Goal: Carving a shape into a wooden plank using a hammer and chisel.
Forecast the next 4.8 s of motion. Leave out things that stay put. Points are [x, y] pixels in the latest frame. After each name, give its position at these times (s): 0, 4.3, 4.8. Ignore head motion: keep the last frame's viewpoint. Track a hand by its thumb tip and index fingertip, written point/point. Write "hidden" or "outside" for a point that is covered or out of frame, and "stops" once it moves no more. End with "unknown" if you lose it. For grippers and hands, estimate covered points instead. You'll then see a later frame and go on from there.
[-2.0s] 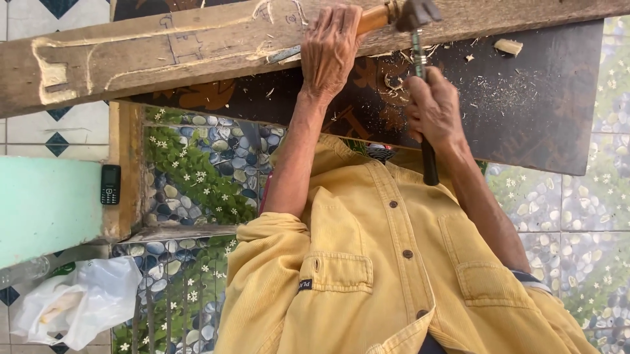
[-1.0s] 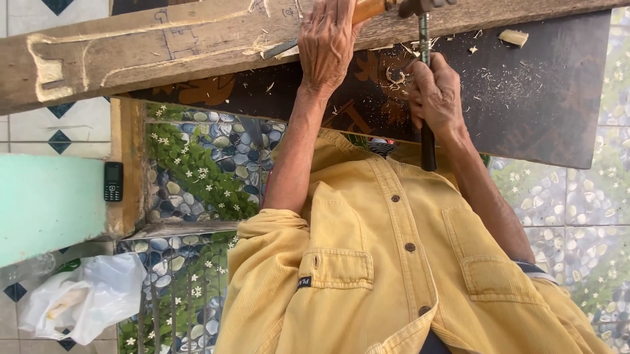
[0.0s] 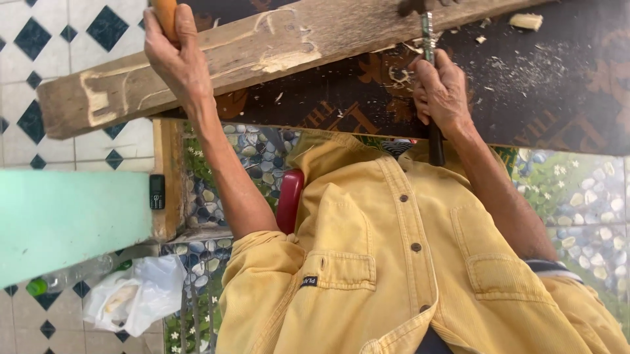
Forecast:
claw hammer with black grip: [430, 69] [474, 55] [474, 55]

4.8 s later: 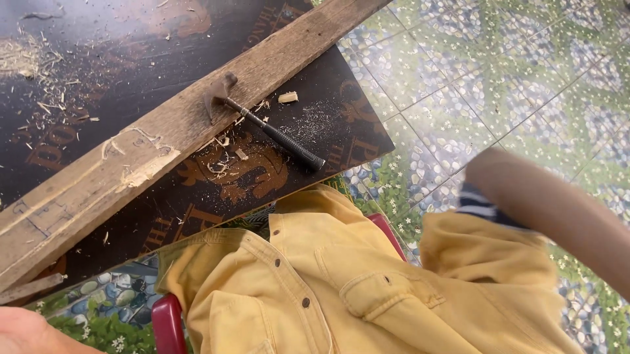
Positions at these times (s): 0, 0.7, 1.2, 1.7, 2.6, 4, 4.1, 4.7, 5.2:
chisel with orange wooden handle: hidden outside outside outside outside [189, 134] [182, 133] [189, 133] [186, 136]

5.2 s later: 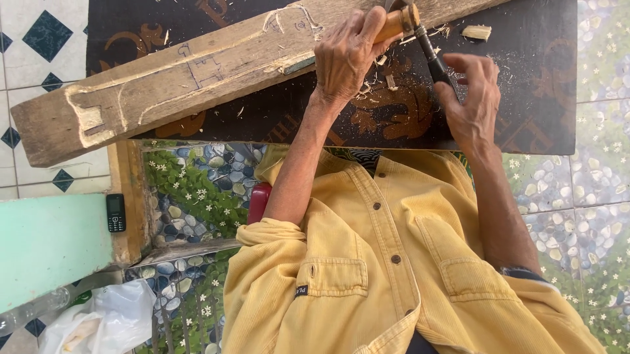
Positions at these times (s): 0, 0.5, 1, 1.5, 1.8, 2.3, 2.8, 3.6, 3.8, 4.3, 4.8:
claw hammer with black grip: [434, 63] [427, 50] [541, 45] [489, 66] [458, 83] [439, 92] [444, 93] [430, 95] [431, 97] [433, 98] [424, 108]
chisel with orange wooden handle: [352, 43] [351, 31] [347, 33] [347, 39] [344, 44] [344, 47] [341, 46] [340, 42] [308, 37] [343, 63] [335, 51]
left hand: [396, 31]/[377, 19] [378, 17]/[367, 10] [378, 16]/[362, 16] [381, 25]/[366, 17] [382, 32]/[365, 21] [380, 37]/[367, 19] [379, 33]/[363, 21] [376, 35]/[358, 22] [340, 15]/outside [383, 61]/[367, 49] [371, 36]/[356, 32]
right hand: [441, 82]/[450, 61] [422, 59]/[431, 42] [567, 12]/[539, 15] [496, 38]/[480, 41] [454, 65]/[442, 73] [430, 80]/[423, 89] [434, 77]/[427, 84] [421, 82]/[415, 92] [422, 82]/[415, 92] [424, 81]/[419, 89] [417, 90]/[414, 99]

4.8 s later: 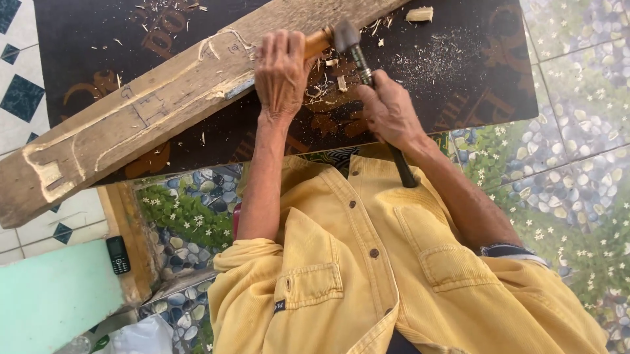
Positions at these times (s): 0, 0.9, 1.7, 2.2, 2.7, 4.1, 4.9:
claw hammer with black grip: [376, 101] [366, 99] [364, 98] [375, 94] [396, 82] [370, 95] [370, 95]
left hand: [312, 42]/[296, 42] [316, 44]/[292, 39] [310, 44]/[289, 22] [309, 47]/[288, 39] [306, 48]/[284, 38] [325, 40]/[307, 21] [325, 48]/[311, 21]
right hand: [363, 87]/[363, 95] [351, 85]/[353, 93] [343, 84]/[356, 93] [359, 75]/[359, 87] [379, 55]/[379, 61] [356, 85]/[356, 92] [354, 84]/[357, 92]

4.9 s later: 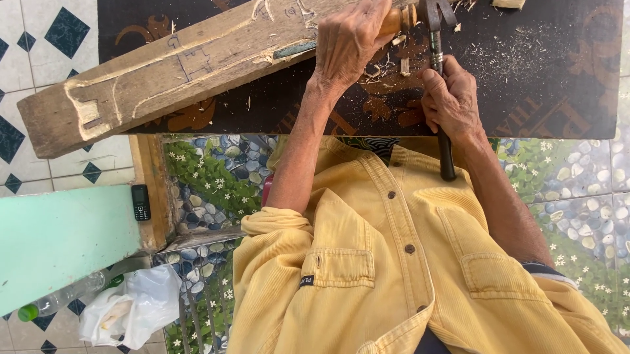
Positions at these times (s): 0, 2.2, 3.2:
claw hammer with black grip: [439, 85] [451, 61] [470, 59]
chisel with orange wooden handle: [345, 34] [330, 25] [336, 28]
left hand: [394, 25]/outside [388, 3]/[355, 10] [392, 10]/[360, 16]
right hand: [424, 70]/[423, 79] [439, 32]/[434, 42] [488, 24]/[454, 38]

